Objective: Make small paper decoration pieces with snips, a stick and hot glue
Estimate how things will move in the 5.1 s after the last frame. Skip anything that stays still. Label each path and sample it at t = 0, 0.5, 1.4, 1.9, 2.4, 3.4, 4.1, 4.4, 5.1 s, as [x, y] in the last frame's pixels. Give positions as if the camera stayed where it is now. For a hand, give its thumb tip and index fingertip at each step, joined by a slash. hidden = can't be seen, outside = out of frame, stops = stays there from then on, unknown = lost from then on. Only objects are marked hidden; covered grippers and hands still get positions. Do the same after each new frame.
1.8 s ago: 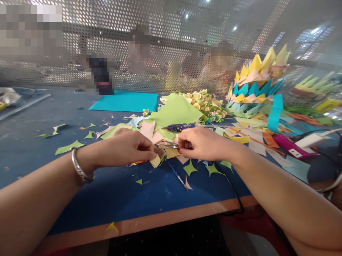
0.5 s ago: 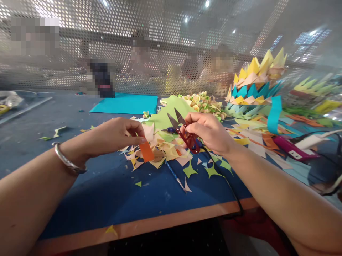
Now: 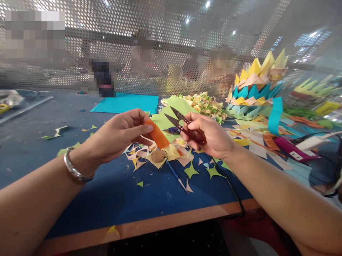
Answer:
red-handled snips: [183, 125] [178, 129] [174, 129] [171, 128] [170, 129] hidden hidden hidden hidden
wide orange paper strip: [157, 134] [161, 136] [152, 129] [149, 127] [149, 128] [150, 129] [151, 129] [151, 129] [152, 132]
left hand: [158, 128]/[151, 128] [165, 137]/[158, 132] [157, 130]/[161, 131] [154, 128]/[158, 128] [157, 129]/[158, 129] [157, 129]/[159, 131] [157, 130]/[161, 131] [159, 131]/[164, 132] [164, 135]/[163, 135]
right hand: [186, 128]/[189, 127] [169, 140]/[171, 138] [178, 120]/[177, 136] [170, 134]/[178, 141] [168, 137]/[180, 144] unknown

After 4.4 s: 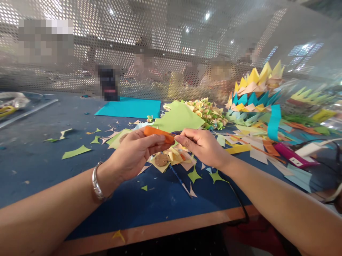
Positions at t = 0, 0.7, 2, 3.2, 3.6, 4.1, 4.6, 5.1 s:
wide orange paper strip: [160, 134] [161, 137] [165, 140] [166, 142] [167, 142] [168, 140] [169, 141] [170, 143]
left hand: [166, 135]/[170, 137] [170, 139]/[169, 139] [170, 139]/[172, 143] [173, 143]/[174, 146] [172, 142]/[174, 145] [172, 141]/[172, 143] [172, 143]/[173, 144] [173, 144]/[174, 147]

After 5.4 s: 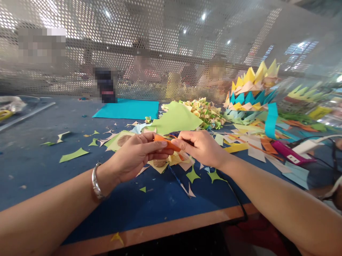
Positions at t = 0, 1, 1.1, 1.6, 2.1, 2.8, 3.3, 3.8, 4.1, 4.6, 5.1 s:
wide orange paper strip: [168, 143] [169, 145] [169, 146] [170, 146] [170, 147] [171, 146] [172, 145] [172, 146] [172, 147] stops

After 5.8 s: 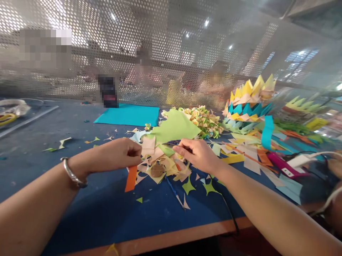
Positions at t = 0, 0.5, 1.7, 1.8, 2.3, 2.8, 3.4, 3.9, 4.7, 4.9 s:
red-handled snips: [181, 146] [183, 147] hidden hidden hidden hidden hidden hidden [178, 163] [178, 163]
wide orange paper strip: [131, 177] [130, 160] stops
thin orange paper sliver: hidden hidden [161, 141] [161, 141] [164, 153] [165, 152] [170, 151] [171, 151] [169, 152] [169, 153]
left hand: [141, 162]/[132, 164] [146, 148]/[146, 152] [163, 146]/[163, 149] [164, 147]/[164, 149] [165, 150]/[166, 154] [170, 153]/[165, 157] [174, 158]/[170, 162] [176, 159]/[173, 163] [175, 159]/[168, 164] [176, 161]/[169, 166]
right hand: [174, 148]/[186, 157] [177, 151]/[189, 155] [173, 161]/[168, 158] [170, 163]/[163, 161] [166, 164]/[160, 164] [170, 155]/[166, 155] [168, 155]/[168, 150] [170, 154]/[168, 148] [170, 151]/[170, 151] [169, 156]/[170, 155]

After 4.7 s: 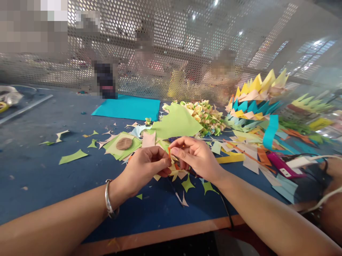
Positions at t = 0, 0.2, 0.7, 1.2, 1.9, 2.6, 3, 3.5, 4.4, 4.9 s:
thin orange paper sliver: [169, 152] [170, 153] [170, 154] [171, 156] [153, 137] [155, 139] [158, 142] [155, 139] [153, 137] [152, 135]
thin blue stick: [175, 191] [175, 191] [175, 191] [175, 191] [175, 191] [175, 191] [175, 191] [175, 191] [159, 202] [154, 196]
left hand: [176, 160]/[168, 164] [176, 162]/[169, 166] [173, 164]/[167, 166] [172, 162]/[168, 161] [158, 140]/[148, 138] [158, 142]/[151, 141] [162, 144]/[154, 142] [158, 142]/[152, 139] [157, 140]/[152, 137] [155, 138]/[151, 136]
right hand: [171, 152]/[170, 151] [170, 156]/[171, 155] [171, 153]/[171, 156] [171, 154]/[173, 157] [170, 179]/[167, 182] [173, 178]/[170, 181] [187, 146]/[184, 143] [171, 182]/[168, 185] [159, 189]/[162, 193] [158, 185]/[159, 189]

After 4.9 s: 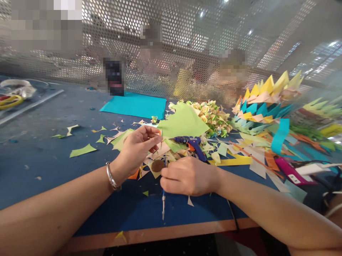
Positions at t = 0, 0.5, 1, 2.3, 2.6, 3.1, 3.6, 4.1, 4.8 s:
thin orange paper sliver: [161, 134] [161, 134] [168, 145] [172, 149] [171, 147] [172, 147] [173, 145] [174, 147] [174, 148]
thin blue stick: [164, 193] [201, 143] [186, 138] [191, 141] [193, 142] [194, 143] [197, 144] [198, 146] [202, 151]
left hand: [164, 137]/[159, 134] [164, 136]/[163, 136] [173, 145]/[171, 145] [174, 146]/[173, 156] [171, 145]/[170, 154] [175, 147]/[174, 150] [175, 146]/[172, 145] [175, 150]/[171, 146] [175, 150]/[172, 145]
right hand: [166, 183]/[166, 187] [199, 143]/[202, 142] [193, 136]/[198, 135] [194, 138]/[197, 140] [192, 139]/[192, 144] [190, 140]/[192, 150] [191, 141]/[191, 149] [191, 144]/[192, 150] [192, 148]/[193, 155]

